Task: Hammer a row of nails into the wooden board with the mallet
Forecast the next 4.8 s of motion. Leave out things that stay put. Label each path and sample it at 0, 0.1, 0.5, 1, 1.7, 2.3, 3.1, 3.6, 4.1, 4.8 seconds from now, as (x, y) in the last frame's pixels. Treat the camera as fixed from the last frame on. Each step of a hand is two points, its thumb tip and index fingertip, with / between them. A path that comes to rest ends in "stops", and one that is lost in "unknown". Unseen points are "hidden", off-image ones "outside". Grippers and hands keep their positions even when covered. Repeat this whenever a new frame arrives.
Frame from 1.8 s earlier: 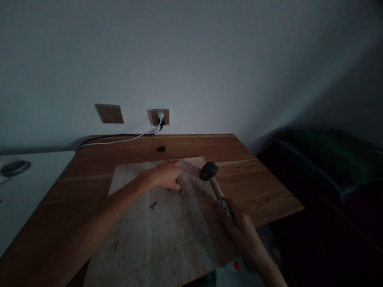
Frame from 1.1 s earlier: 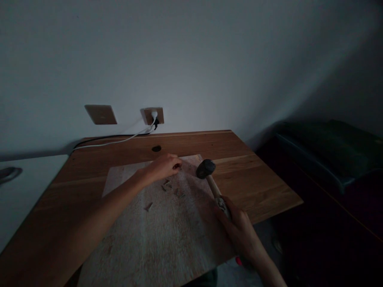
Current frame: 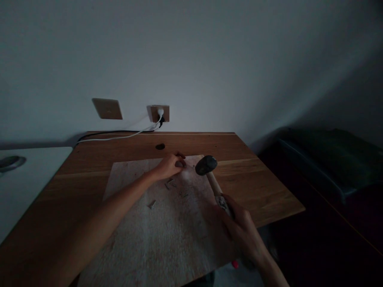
black rubber mallet with wooden handle: (220, 199) (215, 194) (209, 191) (214, 206) (215, 206) (214, 206) (200, 192) (205, 197) (208, 206) (207, 206)
small metal nail: hidden hidden hidden (175, 179) (176, 164) (175, 165) (174, 166) hidden hidden hidden
small metal nail: hidden hidden hidden hidden hidden hidden hidden (175, 182) (168, 163) (168, 165)
left hand: (183, 168)/(185, 168) (183, 168)/(185, 168) (183, 171)/(186, 164) (167, 183)/(170, 183) (172, 168)/(177, 167) (175, 170)/(174, 169) (174, 172)/(176, 165) (168, 186)/(170, 187) (164, 166)/(171, 164) (168, 172)/(168, 169)
right hand: (215, 205)/(213, 196) (210, 203)/(208, 194) (205, 196)/(202, 188) (210, 212)/(207, 204) (210, 212)/(207, 204) (209, 212)/(207, 204) (194, 196)/(193, 189) (199, 202)/(198, 193) (204, 211)/(202, 202) (204, 211)/(201, 202)

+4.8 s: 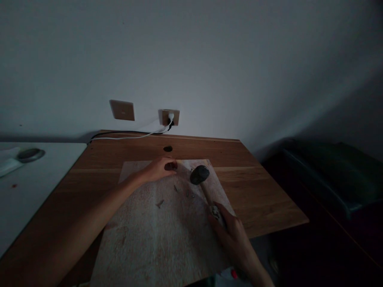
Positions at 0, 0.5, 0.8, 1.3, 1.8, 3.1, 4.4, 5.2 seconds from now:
black rubber mallet with wooden handle: (214, 209) (200, 195) (197, 194) (204, 201) (210, 209) (210, 209) (194, 201) (197, 207)
small metal nail: hidden hidden hidden hidden (174, 168) (169, 169) hidden (163, 170)
left hand: (176, 173)/(176, 171) (174, 172)/(176, 172) (174, 175)/(176, 168) (167, 186)/(173, 186) (167, 176)/(175, 174) (168, 172)/(171, 171) (153, 193)/(160, 191) (159, 173)/(164, 169)
right hand: (211, 213)/(207, 205) (196, 201)/(193, 194) (193, 200)/(190, 195) (199, 206)/(197, 199) (208, 214)/(204, 204) (208, 214)/(204, 205) (189, 205)/(187, 198) (193, 215)/(190, 206)

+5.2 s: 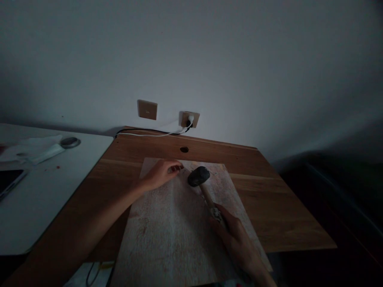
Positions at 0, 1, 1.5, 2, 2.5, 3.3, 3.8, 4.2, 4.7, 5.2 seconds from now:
black rubber mallet with wooden handle: (214, 210) (211, 205) (200, 194) (227, 209) (234, 214) (234, 216) (212, 200) (194, 193) (223, 206) (234, 214)
left hand: (177, 171)/(182, 168) (174, 172)/(182, 166) (177, 174)/(180, 160) (186, 180)/(189, 172) (198, 190)/(200, 194) (171, 170)/(173, 170) (171, 171)/(175, 165) (171, 175)/(174, 159) (179, 175)/(181, 163) (207, 202)/(211, 206)
right hand: (211, 216)/(206, 208) (207, 212)/(204, 202) (196, 198)/(194, 190) (223, 213)/(220, 202) (232, 220)/(228, 210) (232, 220)/(228, 210) (208, 205)/(205, 195) (190, 198)/(187, 189) (219, 210)/(216, 200) (232, 220)/(229, 210)

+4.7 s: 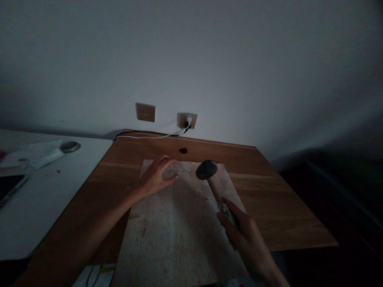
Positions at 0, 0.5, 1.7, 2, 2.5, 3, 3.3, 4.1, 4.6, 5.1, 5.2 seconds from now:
black rubber mallet with wooden handle: (222, 206) (238, 214) (205, 203) (178, 193) (177, 193) (208, 219) (210, 235) (293, 200) stops
square plywood board: (186, 217) (186, 217) (186, 217) (186, 217) (186, 217) (186, 217) (186, 217) (236, 205) (262, 196) stops
small metal nail: hidden (216, 202) (162, 169) (160, 170) (160, 170) hidden hidden hidden hidden hidden hidden
left hand: (177, 176)/(179, 164) (206, 202)/(211, 206) (162, 172)/(166, 167) (161, 175)/(164, 164) (160, 174)/(165, 164) (164, 173)/(164, 160) (160, 163)/(160, 159) (214, 171)/(206, 158) (213, 164)/(212, 165) (214, 159)/(214, 156) (218, 161)/(218, 155)
right hand: (217, 210)/(215, 199) (231, 220)/(228, 209) (200, 207)/(198, 197) (178, 198)/(175, 188) (177, 200)/(174, 191) (206, 219)/(208, 200) (201, 242)/(199, 217) (283, 220)/(283, 208) (328, 257)/(349, 254) (353, 259)/(340, 245) (366, 248)/(368, 245)

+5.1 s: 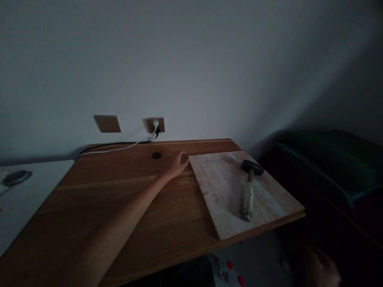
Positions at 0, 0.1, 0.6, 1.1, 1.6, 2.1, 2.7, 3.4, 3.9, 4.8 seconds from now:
black rubber mallet with wooden handle: (250, 187) (250, 187) (250, 187) (250, 187) (164, 232) (174, 231) stops
square plywood board: (235, 187) (234, 189) (228, 192) (152, 221) (147, 226) stops
left hand: (187, 160)/(187, 157) (192, 162)/(191, 155) (190, 163)/(189, 156) (126, 170)/(122, 169) (122, 188)/(129, 183) (129, 183)/(129, 179) (135, 182)/(129, 184) (136, 182)/(139, 183) (145, 180)/(140, 181) (131, 201)/(131, 200)
right hand: (314, 230)/(306, 218) (322, 217)/(327, 212) (290, 202)/(290, 203) (230, 225)/(226, 215) (178, 235)/(162, 222) (175, 176)/(178, 174) (169, 171)/(174, 174) (158, 178)/(152, 171) (152, 176)/(153, 176) (204, 209)/(198, 202)

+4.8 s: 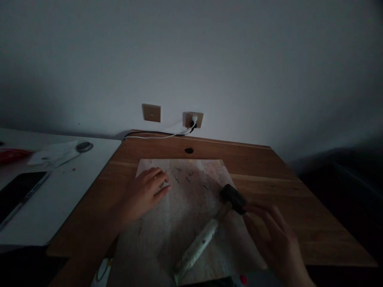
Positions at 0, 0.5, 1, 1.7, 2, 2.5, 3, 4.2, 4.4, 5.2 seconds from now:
black rubber mallet with wooden handle: (211, 227) (210, 225) (202, 207) (224, 220) stops
square plywood board: (183, 214) (183, 214) (183, 214) (176, 208) (139, 201) (138, 199) (158, 202) (199, 212) (199, 212) (201, 215)
left hand: (172, 186)/(170, 185) (188, 216)/(200, 213) (164, 194)/(169, 189) (120, 240)/(124, 224) (67, 214)/(72, 203) (66, 195)/(68, 192) (96, 203)/(96, 196) (219, 157)/(223, 161) (220, 155)/(221, 158) (191, 179)/(196, 181)
right hand: (245, 214)/(240, 206) (233, 236)/(217, 217) (218, 212)/(203, 202) (239, 227)/(229, 215) (200, 225)/(199, 207) (201, 225)/(200, 208) (218, 224)/(212, 212) (229, 242)/(221, 220) (220, 231)/(216, 212) (223, 181)/(215, 181)

